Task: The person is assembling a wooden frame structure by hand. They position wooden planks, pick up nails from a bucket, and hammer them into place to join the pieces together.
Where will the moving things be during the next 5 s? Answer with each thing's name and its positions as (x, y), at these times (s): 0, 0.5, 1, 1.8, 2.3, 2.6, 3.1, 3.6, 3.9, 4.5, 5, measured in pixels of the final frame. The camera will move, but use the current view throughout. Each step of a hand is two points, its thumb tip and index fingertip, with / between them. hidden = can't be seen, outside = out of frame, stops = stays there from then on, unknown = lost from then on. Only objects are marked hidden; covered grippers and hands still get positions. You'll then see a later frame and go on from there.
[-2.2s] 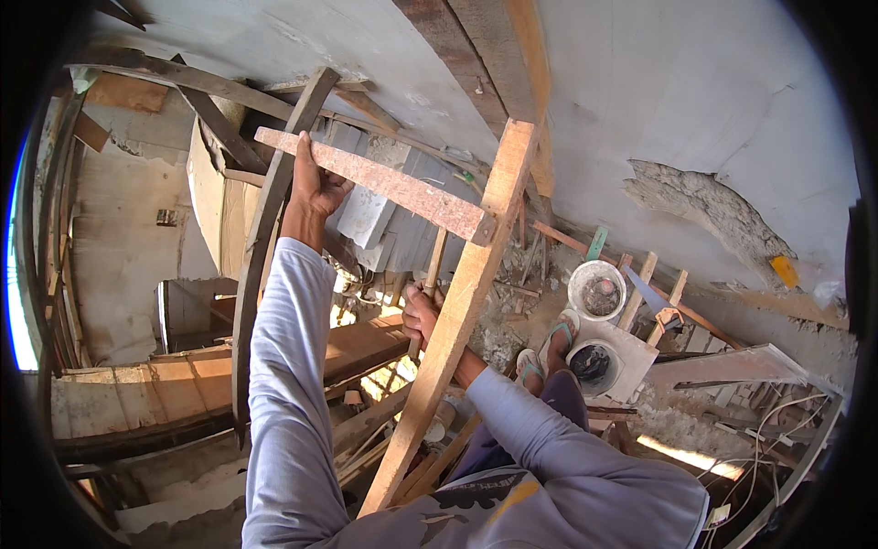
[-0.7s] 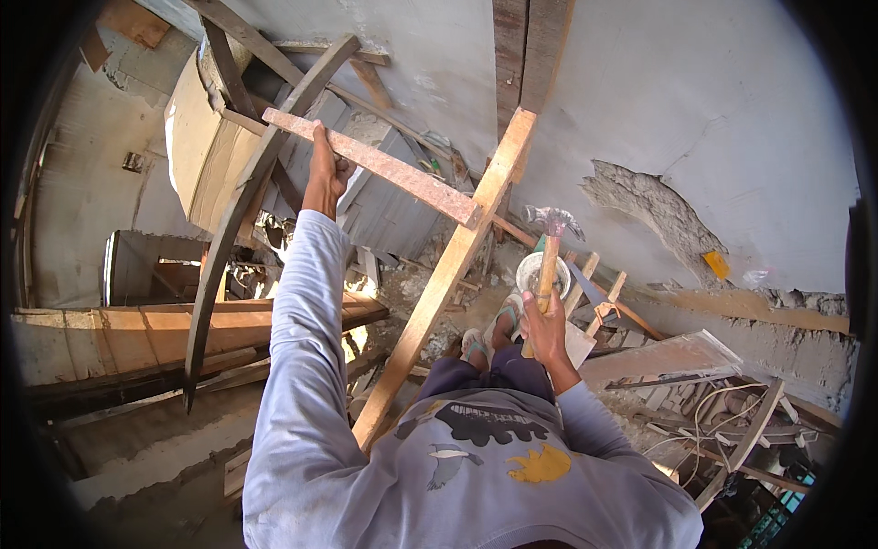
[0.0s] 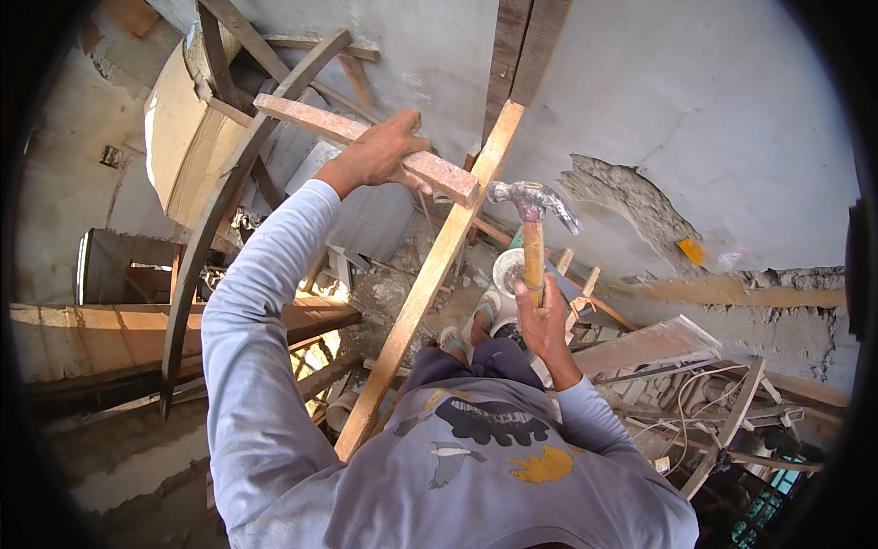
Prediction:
claw hammer with wooden handle: (532, 236) (545, 203) (577, 143) (651, 293) (544, 269) (616, 302) (524, 254) (596, 299) (548, 267) (416, 168) (432, 155)
metal nail: hidden hidden hidden hidden hidden hidden hidden hidden (359, 254) (313, 273) (245, 149)
left hand: (424, 194)/(420, 150) (425, 194)/(422, 145) (427, 195)/(420, 146) (430, 197)/(423, 143) (429, 196)/(422, 145) (430, 197)/(416, 147) (431, 194)/(420, 140) (386, 165)/(382, 148) (363, 244)/(373, 235) (318, 257)/(317, 247) (247, 147)/(252, 143)
right hand: (518, 285)/(525, 281) (536, 267)/(548, 251) (559, 242)/(575, 214) (555, 299)/(568, 276) (509, 300)/(520, 286) (531, 295)/(534, 277) (510, 294)/(516, 290) (556, 306)/(561, 297) (518, 279)/(525, 264) (455, 181)/(432, 156) (454, 169)/(439, 151)

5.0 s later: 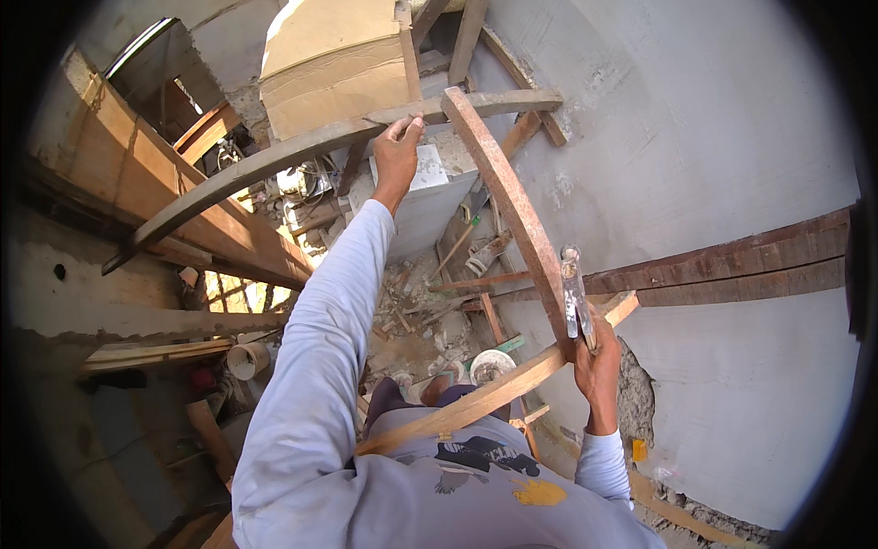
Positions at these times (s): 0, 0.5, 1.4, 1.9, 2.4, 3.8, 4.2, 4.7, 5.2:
claw hammer with wooden handle: (579, 305) (576, 123) (459, 96) (464, 93) (465, 97) (602, 162) (502, 111) (468, 91) (466, 51)
short reddish wooden plank: (521, 215) (521, 215) (521, 215) (521, 215) (521, 215) (500, 233) (522, 227) (534, 215) (528, 213)
metal nail: (413, 119) (437, 107) (443, 104) (444, 101) (445, 105) hidden hidden hidden hidden
left hand: (419, 121)/(422, 119) (435, 104)/(437, 104) (444, 103)/(443, 104) (445, 101)/(442, 100) (446, 100)/(442, 101) (474, 131)/(467, 141) (492, 138)/(488, 141) stops
right hand: (586, 330)/(587, 308) (554, 177)/(553, 175) (506, 122)/(481, 88) (507, 117)/(483, 84) (507, 120)/(484, 90) (594, 205)/(601, 188) (537, 154)/(534, 120) (509, 125)/(488, 90) (504, 99)/(495, 65)

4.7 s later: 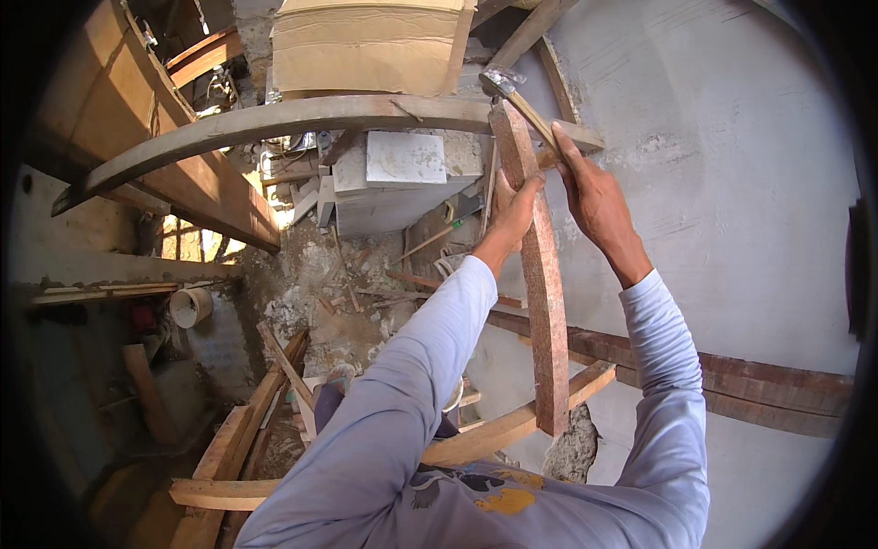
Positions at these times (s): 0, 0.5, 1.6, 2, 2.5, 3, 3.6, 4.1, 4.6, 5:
claw hammer with wooden handle: (530, 114) (556, 72) (546, 76) (559, 74) (534, 134) (534, 88) (672, 244) (620, 338) (613, 434) (554, 463)
short reddish wooden plank: (543, 264) (537, 259) (539, 259) (539, 258) (547, 273) (538, 260) (534, 271) (521, 274) (504, 272) (491, 265)
left hand: (538, 176)/(521, 165) (534, 173)/(516, 164) (541, 171)/(519, 161) (538, 172)/(517, 164) (544, 180)/(525, 169) (536, 173)/(511, 161) (530, 169)/(511, 160) (529, 190)/(480, 173) (517, 181)/(498, 174) (515, 174)/(502, 175)
right hand: (560, 168)/(556, 124) (575, 145)/(584, 104) (572, 140)/(578, 128) (563, 142)/(574, 135) (562, 167)/(574, 163) (559, 151)/(571, 154) (631, 286)/(629, 280) (583, 382)/(577, 369) (586, 442)/(583, 432) (533, 471)/(533, 465)

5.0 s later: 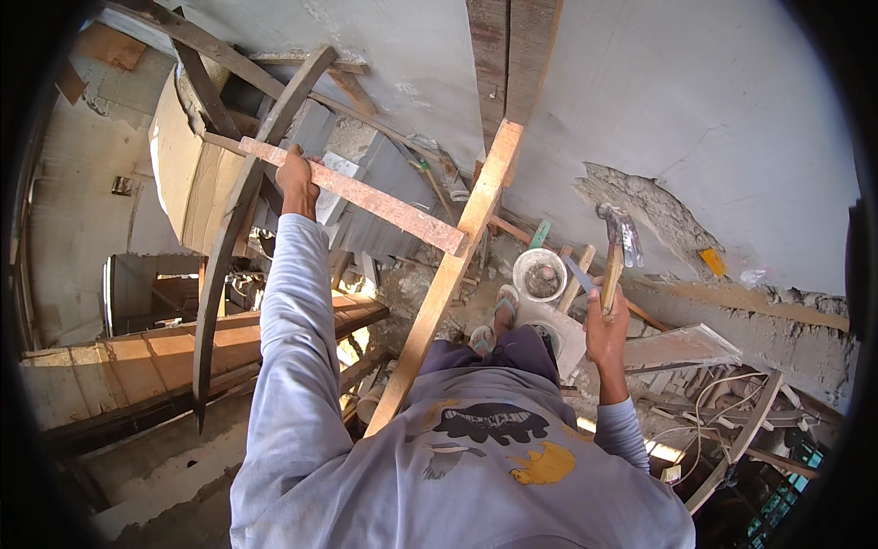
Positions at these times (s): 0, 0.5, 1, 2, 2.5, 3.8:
claw hammer with wooden handle: (613, 264) (545, 332) (559, 420) (580, 473) (564, 410) (572, 406)
short reddish wooden plank: (357, 194) (361, 193) (358, 187) (374, 193) (388, 204) hidden
left hand: (300, 146)/(303, 152) (389, 185)/(379, 161) (412, 214)/(400, 173) (397, 213)/(390, 174) (399, 261)/(384, 252) (340, 224)/(320, 211)
right hand: (592, 293)/(593, 284) (542, 361)/(550, 350) (545, 428)/(548, 430) (566, 475)/(558, 477) (567, 411)/(563, 411) (570, 397)/(572, 405)

